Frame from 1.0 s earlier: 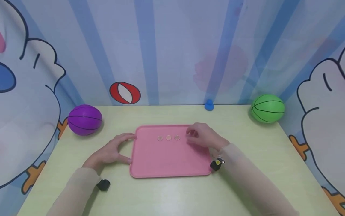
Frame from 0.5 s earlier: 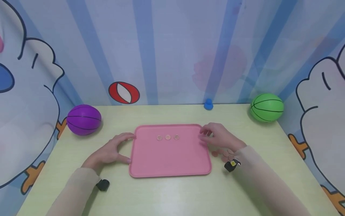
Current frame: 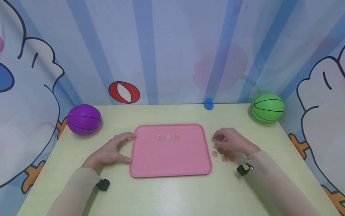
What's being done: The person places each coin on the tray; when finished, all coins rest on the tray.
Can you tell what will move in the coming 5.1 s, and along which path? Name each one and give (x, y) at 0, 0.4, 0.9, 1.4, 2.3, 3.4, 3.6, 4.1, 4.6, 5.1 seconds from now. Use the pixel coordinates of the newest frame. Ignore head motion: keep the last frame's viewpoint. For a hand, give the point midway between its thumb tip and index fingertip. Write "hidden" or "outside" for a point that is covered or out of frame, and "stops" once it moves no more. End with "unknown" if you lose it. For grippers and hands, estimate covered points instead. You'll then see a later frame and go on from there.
copper coin: (215, 154) (215, 154) (213, 152) (213, 151) (213, 151) (213, 151) (213, 150) (213, 148) stops
right hand: (210, 140) (210, 148) (209, 148) (208, 148) (208, 148) (208, 148) (208, 147) (208, 147) (209, 144) (209, 144)

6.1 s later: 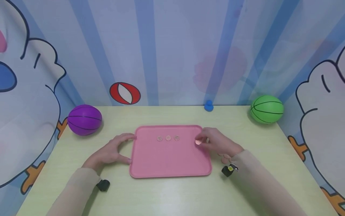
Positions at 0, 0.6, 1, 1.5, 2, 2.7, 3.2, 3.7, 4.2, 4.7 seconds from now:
copper coin: (198, 142) (184, 144) (173, 145) (167, 146) (163, 147) (161, 147) stops
right hand: (194, 140) (181, 141) (171, 142) (165, 144) (163, 145) (162, 144) (161, 143) (161, 144) (161, 144) (173, 143)

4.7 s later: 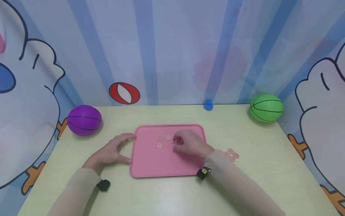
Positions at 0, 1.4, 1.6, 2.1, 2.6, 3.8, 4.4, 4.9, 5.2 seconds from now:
copper coin: (220, 151) (220, 151) (219, 151) (219, 150) (218, 150) (217, 149) (218, 147) (218, 147) (214, 144)
right hand: (173, 142) (212, 146) (213, 147) (212, 146) (212, 146) (213, 147) (212, 146) (213, 148) (209, 143)

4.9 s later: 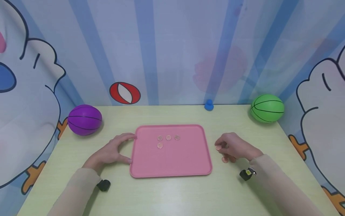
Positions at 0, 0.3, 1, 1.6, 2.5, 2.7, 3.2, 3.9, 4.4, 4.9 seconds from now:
copper coin: (218, 148) (215, 144) (202, 142) (185, 143) (171, 145) stops
right hand: (213, 148) (210, 143) (198, 141) (183, 142) (170, 144) (170, 143) (169, 142) (169, 142) (182, 138) (199, 136)

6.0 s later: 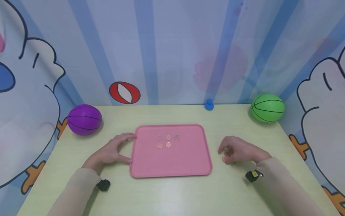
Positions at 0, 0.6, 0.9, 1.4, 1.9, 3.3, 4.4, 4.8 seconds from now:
copper coin: (224, 159) (222, 156) (220, 154) (219, 154) (219, 152) (219, 151) (210, 144) (201, 143)
right hand: (217, 153) (216, 151) (214, 150) (214, 151) (213, 149) (214, 149) (205, 142) (197, 141)

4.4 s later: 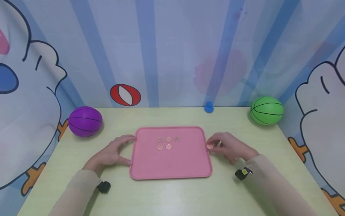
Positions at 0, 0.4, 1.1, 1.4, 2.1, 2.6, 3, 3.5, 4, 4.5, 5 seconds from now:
copper coin: (210, 146) (201, 145) (188, 145) (184, 146) (180, 147) stops
right hand: (205, 144) (197, 143) (185, 144) (181, 144) (178, 144) (178, 143) (177, 143) (177, 144) (182, 141) (197, 138) (213, 141)

